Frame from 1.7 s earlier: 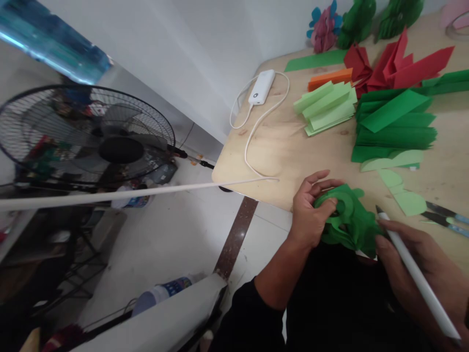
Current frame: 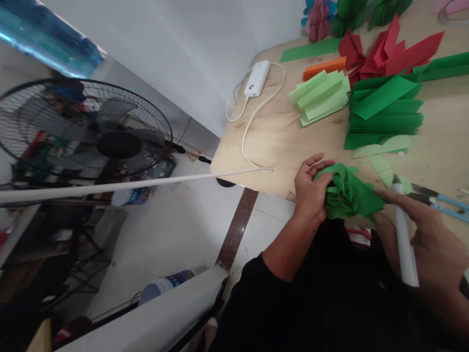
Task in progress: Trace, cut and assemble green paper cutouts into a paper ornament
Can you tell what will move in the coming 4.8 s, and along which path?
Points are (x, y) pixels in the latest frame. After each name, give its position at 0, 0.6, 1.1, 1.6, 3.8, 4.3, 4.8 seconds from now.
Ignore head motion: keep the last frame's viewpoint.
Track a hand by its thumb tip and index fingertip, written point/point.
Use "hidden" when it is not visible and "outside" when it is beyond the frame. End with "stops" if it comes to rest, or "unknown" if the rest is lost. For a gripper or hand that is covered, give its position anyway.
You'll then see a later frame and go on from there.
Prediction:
dark green layered paper cutout ornament: (349, 194) (352, 191) (352, 190) (351, 191) (358, 190) (357, 189) (355, 189)
white pen-shaped craft knife: (405, 233) (424, 234) (420, 236) (413, 237) hidden hidden (419, 239)
right hand: (375, 215)/(389, 190) (387, 210)/(398, 185) (380, 210)/(392, 190) (374, 210)/(386, 192) unknown

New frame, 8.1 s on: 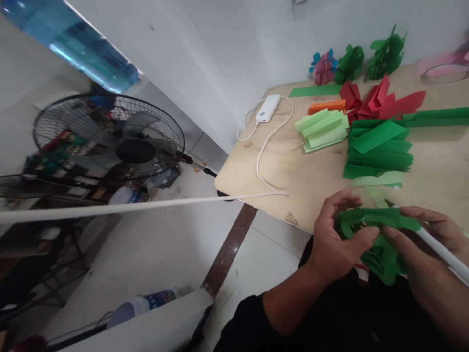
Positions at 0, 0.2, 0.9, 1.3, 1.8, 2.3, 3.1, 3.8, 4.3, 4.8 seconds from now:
dark green layered paper cutout ornament: (379, 238) (379, 239) (376, 245) (378, 249) (379, 254) (378, 255) (374, 257) (371, 263) (376, 277) (374, 280)
white pen-shaped craft knife: (435, 245) (435, 248) (433, 252) (436, 257) (437, 260) (435, 264) (438, 275) hidden hidden (441, 304)
left hand: (382, 233)/(355, 194) (381, 233)/(358, 202) (381, 243)/(366, 218) (382, 243)/(362, 218) (379, 243)/(347, 229) (393, 257)/(362, 220) (385, 247)/(367, 226) (383, 244)/(360, 225) (394, 261)/(371, 240) (396, 260)/(375, 242)
right hand: (387, 228)/(397, 214) (383, 228)/(397, 214) (383, 235)/(397, 219) (383, 238)/(399, 221) (382, 240)/(400, 221) (382, 244)/(399, 225) (378, 245)/(391, 226) unknown

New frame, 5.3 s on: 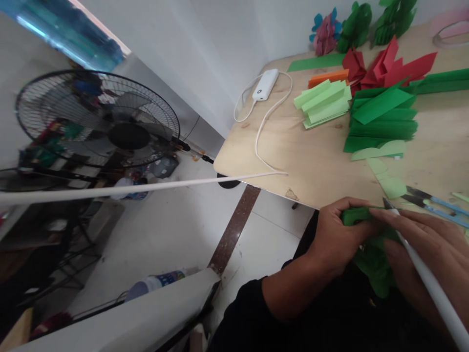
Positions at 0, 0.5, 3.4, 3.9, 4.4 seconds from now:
white pen-shaped craft knife: (427, 277) (438, 239) hidden hidden (441, 236)
left hand: (399, 219)/(377, 211) (397, 224)/(372, 210) (403, 231)/(386, 222) (402, 232)/(385, 221) (401, 234)/(381, 221)
right hand: (385, 242)/(376, 209) (419, 238)/(412, 224) unknown

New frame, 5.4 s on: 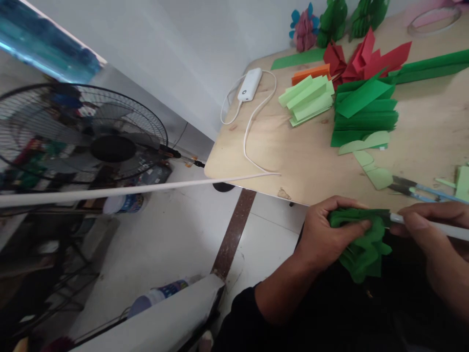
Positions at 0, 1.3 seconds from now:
white pen-shaped craft knife: (430, 226) (438, 235)

